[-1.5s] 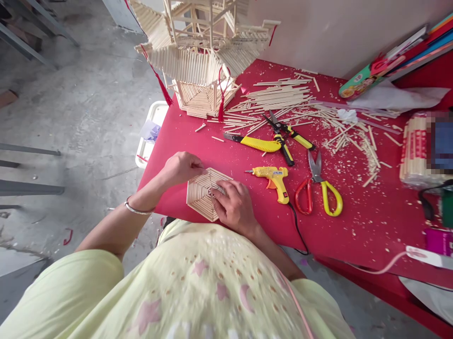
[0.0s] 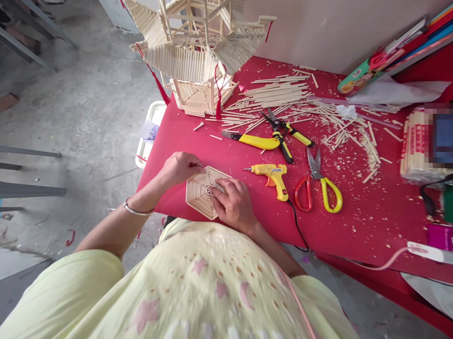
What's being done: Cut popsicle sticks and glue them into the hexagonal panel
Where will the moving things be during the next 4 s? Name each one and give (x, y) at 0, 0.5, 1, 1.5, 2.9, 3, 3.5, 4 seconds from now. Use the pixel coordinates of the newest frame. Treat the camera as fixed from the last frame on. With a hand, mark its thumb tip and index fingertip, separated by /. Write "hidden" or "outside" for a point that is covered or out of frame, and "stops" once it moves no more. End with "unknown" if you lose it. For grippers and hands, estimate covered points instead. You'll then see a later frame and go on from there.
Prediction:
yellow hot glue gun: (273, 174) (273, 174) (269, 170) (276, 163) (223, 167) (224, 167) (240, 165) (247, 164)
short wooden stick: (197, 169) (198, 169) (197, 165) (182, 189) (189, 187) stops
left hand: (204, 170)/(200, 171) (204, 169)/(200, 171) (200, 164)/(196, 167) (187, 188)/(187, 191) (192, 184)/(195, 186) stops
right hand: (213, 198)/(209, 189) (213, 198)/(210, 189) (256, 188)/(255, 173) (270, 179)/(274, 173) (229, 176)/(232, 171) (230, 175)/(233, 171) (243, 175)/(246, 172) (250, 174)/(255, 172)

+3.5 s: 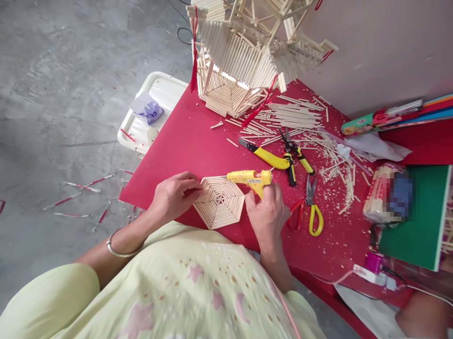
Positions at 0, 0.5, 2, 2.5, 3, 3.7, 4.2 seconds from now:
yellow hot glue gun: (253, 180) (262, 180) (280, 189) stops
short wooden stick: (195, 191) (195, 191) (219, 171) (219, 172) stops
left hand: (200, 189)/(200, 191) (200, 189)/(201, 191) (225, 173)/(217, 172) (223, 172)/(216, 172) (221, 173)/(215, 173) (224, 174)/(218, 174) (223, 174)/(219, 174)
right hand: (256, 191)/(259, 188) (263, 192)/(267, 191) (220, 215)/(220, 201) stops

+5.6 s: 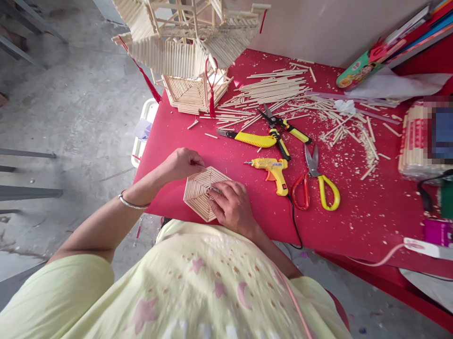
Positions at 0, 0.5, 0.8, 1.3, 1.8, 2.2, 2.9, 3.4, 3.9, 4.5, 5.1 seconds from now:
hexagonal wooden stick panel: (209, 193) (209, 193) (209, 193) (209, 192) (208, 192) (206, 190) (206, 192) (207, 192) (217, 171) (212, 156) (210, 150)
yellow hot glue gun: (273, 168) (273, 168) (273, 168) (273, 168) (273, 168) (273, 168) (273, 168) (273, 168) (271, 167) (335, 161) (298, 138)
left hand: (203, 169)/(201, 169) (202, 169)/(202, 170) (203, 169)/(202, 169) (203, 168)/(206, 169) (204, 167)/(207, 169) (203, 165)/(208, 170) (189, 171)/(184, 178) (195, 195)/(189, 184) (208, 179)/(205, 169) (199, 165)/(201, 159) (203, 160)/(201, 156)
right hand: (210, 201)/(207, 192) (211, 201)/(206, 193) (211, 201)/(206, 192) (210, 201)/(207, 192) (211, 201)/(205, 192) (211, 200)/(204, 190) (220, 197)/(217, 183) (238, 191)/(235, 178) (281, 188)/(284, 176) (308, 186)/(319, 175) (294, 156)/(315, 143)

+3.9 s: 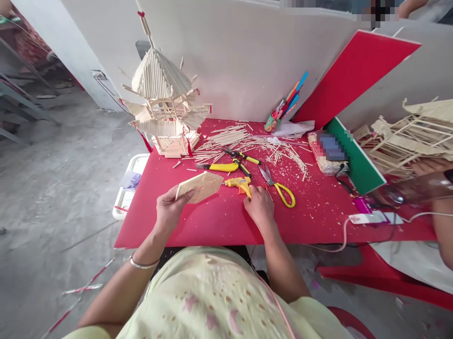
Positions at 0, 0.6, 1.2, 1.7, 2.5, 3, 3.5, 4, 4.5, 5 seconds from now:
hexagonal wooden stick panel: (200, 187) (194, 175) (193, 173) (193, 174) (191, 175) stops
yellow hot glue gun: (241, 184) (262, 164) (240, 156) (242, 145) (239, 138) (239, 140) (233, 144) stops
left hand: (193, 193)/(191, 188) (186, 184)/(187, 179) (188, 181)/(187, 178) (187, 181)/(184, 179) (184, 177)/(184, 175) stops
right hand: (251, 197)/(251, 188) (252, 178)/(259, 173) (239, 164)/(246, 156) (230, 158)/(248, 146) (232, 151)/(246, 136) (231, 152)/(245, 141) (231, 153)/(242, 142) (240, 156)/(243, 143) stops

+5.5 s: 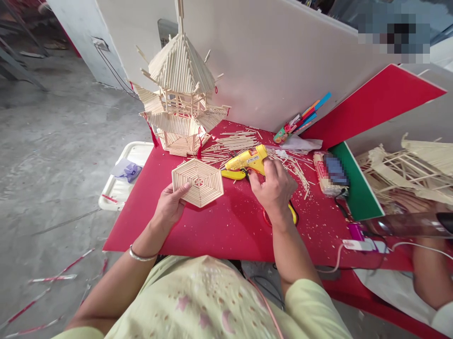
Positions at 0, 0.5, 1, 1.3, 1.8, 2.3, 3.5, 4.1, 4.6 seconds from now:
right hand: (257, 171)/(261, 159) (255, 171)/(261, 161) (251, 169)/(260, 159) (247, 166)/(258, 155) (238, 168)/(256, 154) (246, 168)/(254, 155) (250, 169)/(256, 156) (258, 173)/(262, 161) (258, 174)/(261, 163)

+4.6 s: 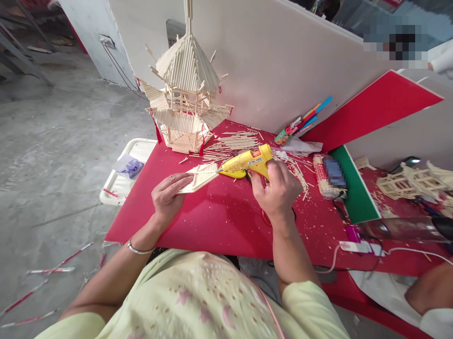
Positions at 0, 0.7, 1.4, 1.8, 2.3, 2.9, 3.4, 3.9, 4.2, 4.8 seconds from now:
hexagonal wooden stick panel: (199, 177) (199, 177) (200, 180) (202, 190) (203, 198) (202, 193) (200, 193) (202, 197) (202, 197) (202, 202)
yellow hot glue gun: (251, 162) (254, 163) (258, 167) (259, 173) (239, 206) (241, 206) (243, 203) (253, 206) stops
scissors with red and yellow handles: (286, 206) (286, 206) (286, 206) (286, 206) (286, 206) (286, 206) (286, 206) (282, 195) (277, 195) (277, 195)
left hand: (188, 186)/(194, 180) (188, 186)/(193, 180) (192, 185)/(192, 182) (201, 184)/(195, 177) (204, 189)/(199, 181) (198, 193)/(191, 180) (195, 189)/(191, 183) (198, 191)/(194, 182) (198, 190)/(191, 181) (185, 174)/(182, 179)
right hand: (258, 171)/(262, 160) (254, 173)/(263, 165) (249, 177)/(266, 167) (247, 189)/(258, 181) (246, 217)/(244, 209) (252, 216)/(249, 208) (253, 214)/(251, 205) (264, 215)/(261, 205) (264, 216)/(261, 203) (253, 149)/(249, 150)

